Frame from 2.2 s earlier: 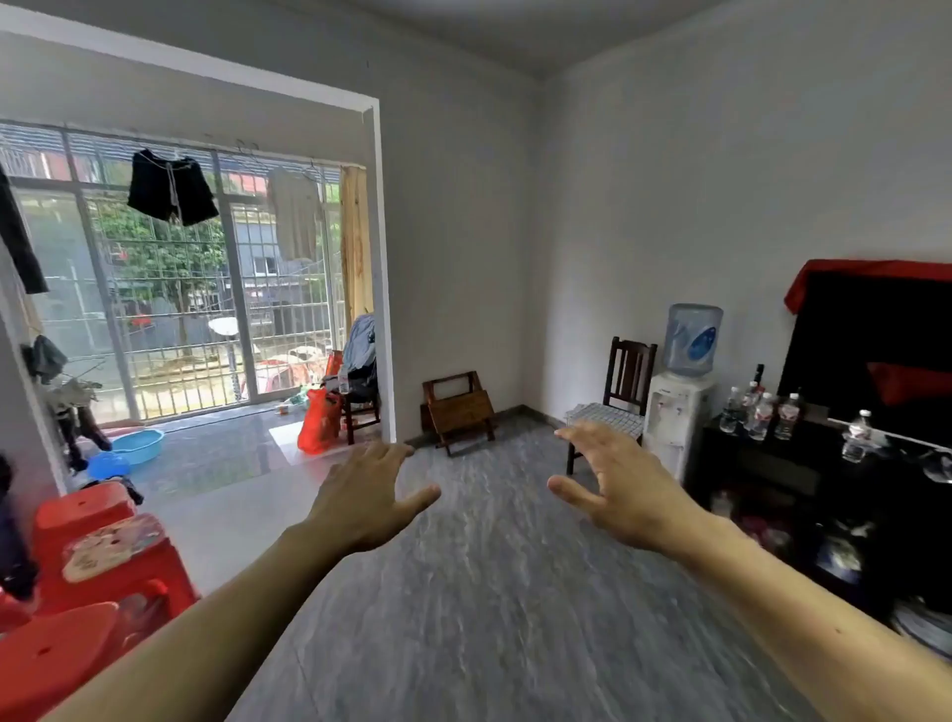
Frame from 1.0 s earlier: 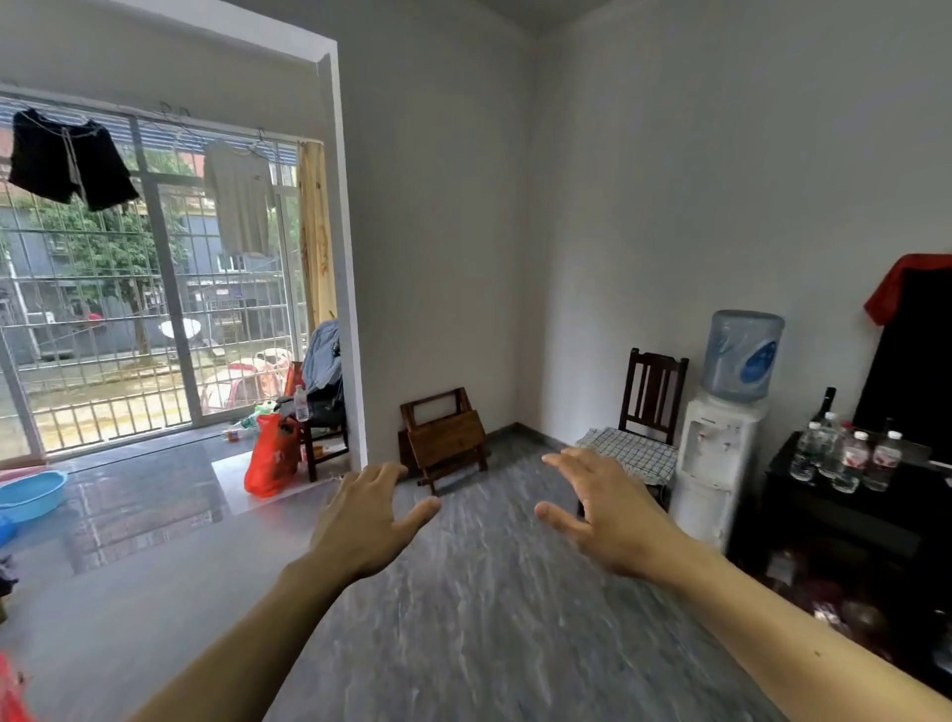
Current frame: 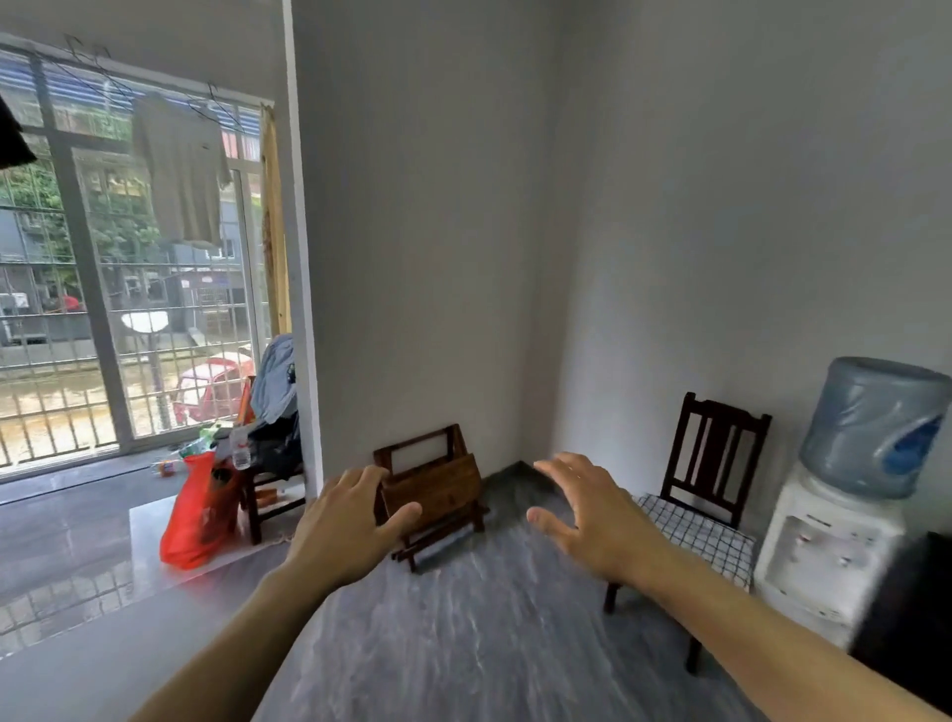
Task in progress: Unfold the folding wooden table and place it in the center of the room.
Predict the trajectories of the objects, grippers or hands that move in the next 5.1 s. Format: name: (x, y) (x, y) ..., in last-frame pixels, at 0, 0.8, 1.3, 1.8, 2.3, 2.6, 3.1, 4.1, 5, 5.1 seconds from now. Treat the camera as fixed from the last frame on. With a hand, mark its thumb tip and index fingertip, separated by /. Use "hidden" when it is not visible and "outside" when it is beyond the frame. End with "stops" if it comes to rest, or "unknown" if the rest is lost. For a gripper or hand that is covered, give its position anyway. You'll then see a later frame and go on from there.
folding wooden table: (433, 491) (433, 491) (433, 491) (433, 491) (433, 491) (433, 491) (433, 491) (430, 495) (466, 447) (467, 435)
left hand: (419, 501)/(389, 469) (445, 382)/(427, 372) (410, 367)/(400, 358) (407, 373)/(399, 369) (418, 388)/(413, 388) (418, 401)/(414, 401) (415, 431)/(408, 425) (419, 448)/(416, 446) (443, 388)/(441, 389) (446, 376)/(442, 374)
right hand: (528, 507)/(536, 457) (492, 378)/(497, 363) (449, 362)/(453, 351) (435, 370)/(438, 363) (437, 381)/(439, 377) (431, 393)/(435, 390) (418, 425)/(420, 417) (434, 443)/(435, 440) (461, 394)/(465, 393) (463, 384)/(468, 382)

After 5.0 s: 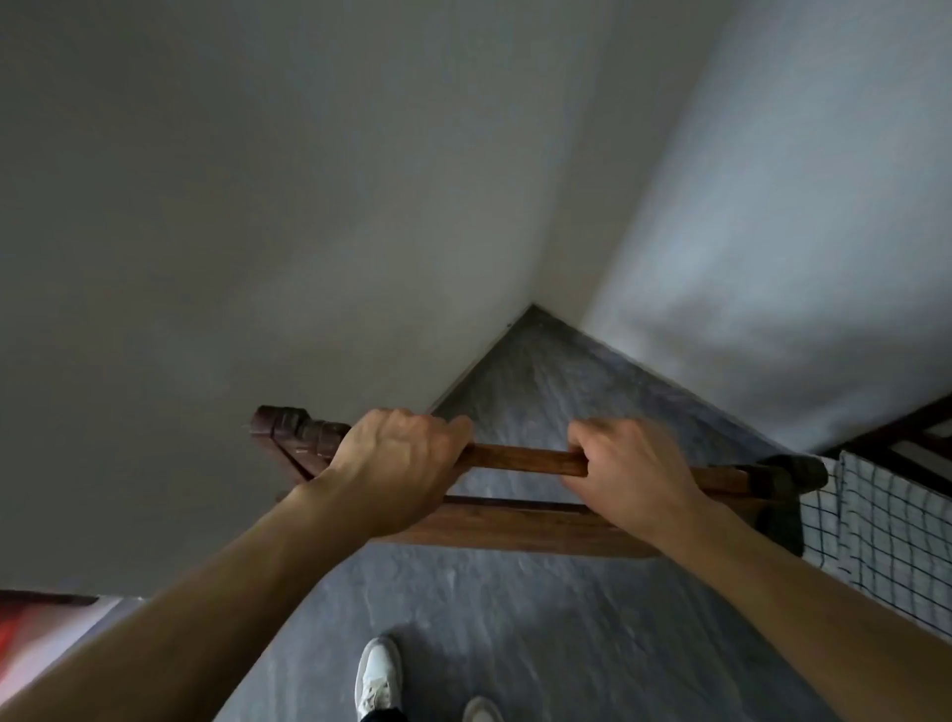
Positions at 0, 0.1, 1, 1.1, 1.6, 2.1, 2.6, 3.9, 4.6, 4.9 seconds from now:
folding wooden table: (528, 499) (541, 500) outside outside outside hidden hidden outside outside outside
left hand: (471, 447)/(460, 442) (502, 458)/(481, 454) unknown
right hand: (552, 457)/(574, 459) (594, 477)/(621, 474) unknown

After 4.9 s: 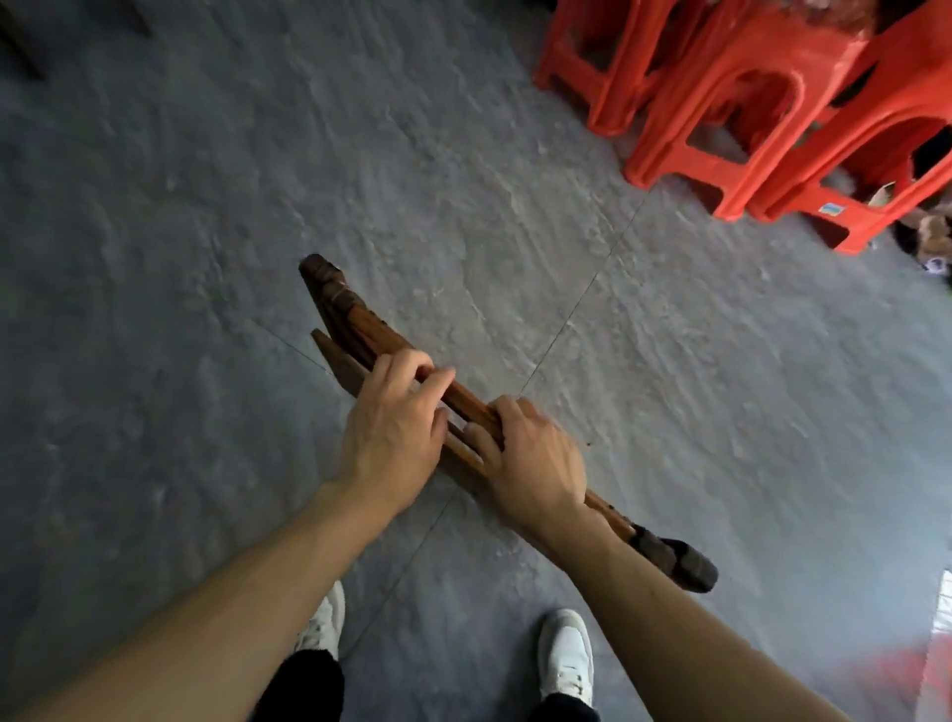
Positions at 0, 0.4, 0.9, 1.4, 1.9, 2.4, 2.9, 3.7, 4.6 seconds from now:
folding wooden table: (469, 421) (480, 477) (454, 499) (504, 476) (517, 500) (532, 488) (505, 468) (515, 490) (493, 529)
left hand: (440, 414)/(445, 372) (486, 512)/(469, 438) (523, 604)/(487, 535) (602, 580)/(584, 531) (630, 602)/(591, 560) (674, 599)/(621, 580) (626, 561)/(588, 555) (579, 666)/(534, 655) outside
right hand: (471, 420)/(488, 415) (557, 510)/(516, 463) (576, 546)/(538, 506) (598, 525)/(557, 485) (623, 529)/(579, 507) (666, 558)/(621, 499) (625, 561)/(601, 520) (665, 493)/(649, 456) (686, 452)/(650, 428)

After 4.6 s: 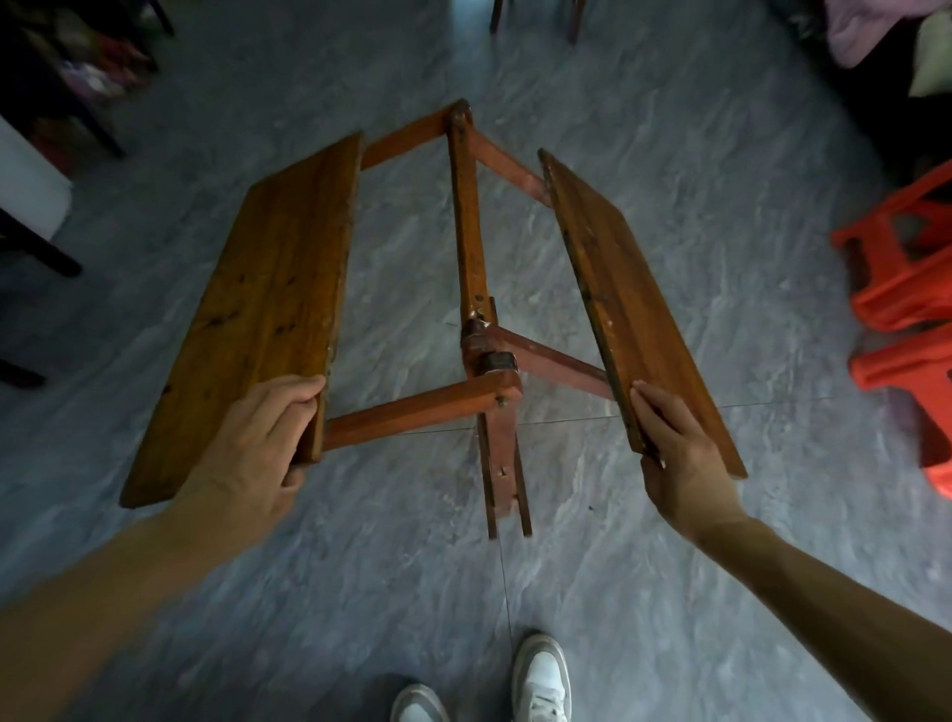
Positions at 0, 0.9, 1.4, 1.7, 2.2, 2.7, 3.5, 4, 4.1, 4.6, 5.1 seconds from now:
folding wooden table: (461, 305) (462, 286) (465, 272) (486, 268) (511, 260) (580, 244) (568, 304) (541, 342) (540, 350) (533, 409) (537, 353)
left hand: (285, 479)/(315, 415) (242, 390)/(278, 355) (354, 357)/(375, 317) (312, 347)/(355, 300) (370, 374)/(430, 315) (439, 351)/(505, 315) (492, 479)/(536, 433) (515, 534)/(539, 478) (519, 552)/(537, 496) (521, 673)/(529, 547) (536, 556)/(546, 456)
right hand: (647, 454)/(634, 395) (642, 449)/(631, 383) (624, 410)/(602, 360) (683, 403)/(668, 343) (712, 392)/(687, 329) (775, 410)/(738, 342) (695, 490)/(656, 424) (618, 512)/(591, 456) (621, 526)/(588, 469) (599, 646)/(580, 516) (605, 524)/(585, 417)

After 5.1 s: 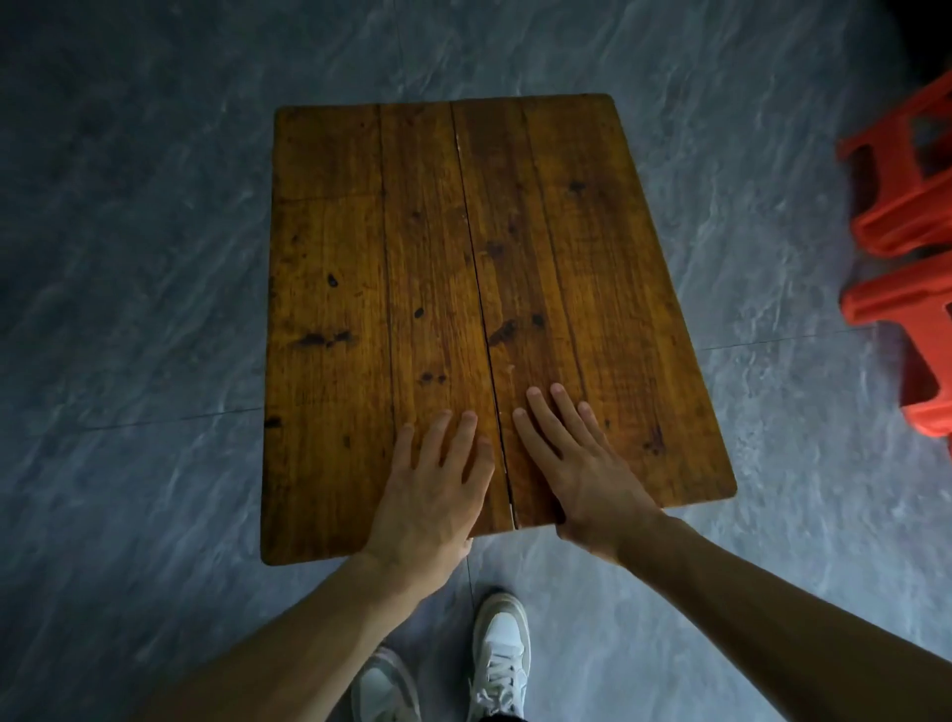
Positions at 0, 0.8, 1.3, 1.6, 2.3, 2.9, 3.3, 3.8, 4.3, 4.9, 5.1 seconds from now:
folding wooden table: (482, 310) (454, 103) (462, 52) (463, 75) (467, 89) (467, 89) (467, 89) (467, 89) (498, 69) (560, 37) (583, 23)
left hand: (463, 562)/(476, 448) (418, 227)/(434, 139) (453, 156)/(460, 76) (461, 181)/(465, 107) (286, 63)/(290, 42) outside outside outside outside outside outside
right hand: (544, 520)/(519, 403) (479, 227)/(466, 125) (516, 155)/(486, 62) (511, 180)/(490, 90) (416, 77)/(431, 56) (333, 7)/outside (336, 15)/outside (286, 35)/(382, 13) (343, 65)/outside (424, 42)/outside (456, 28)/outside

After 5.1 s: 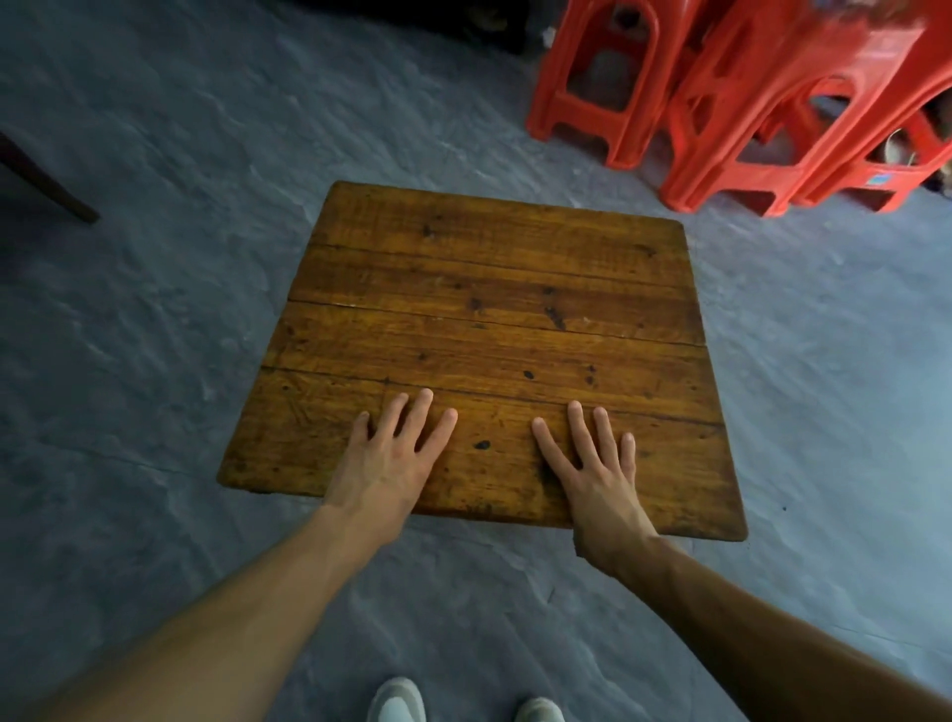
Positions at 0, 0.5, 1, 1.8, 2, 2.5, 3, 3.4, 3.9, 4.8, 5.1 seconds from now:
folding wooden table: (494, 332) (434, 228) (400, 165) (331, 176) (317, 173) (269, 233) (221, 302) (239, 319) (245, 323) outside outside
left hand: (384, 497)/(449, 403) (311, 353)/(373, 263) (280, 268)/(339, 184) (195, 282)/(257, 212) (176, 289)/(245, 213) (128, 392)/(197, 295) (53, 470)/(139, 376) (109, 479)/(168, 397) (124, 491)/(177, 403) outside unknown
right hand: (569, 515)/(545, 411) (478, 384)/(457, 274) (430, 296)/(417, 194) (364, 324)/(336, 229) (362, 322)/(328, 228) (328, 413)/(288, 306) (275, 506)/(234, 397) (297, 515)/(259, 416) (303, 518)/(267, 421) outside/(113, 174) unknown

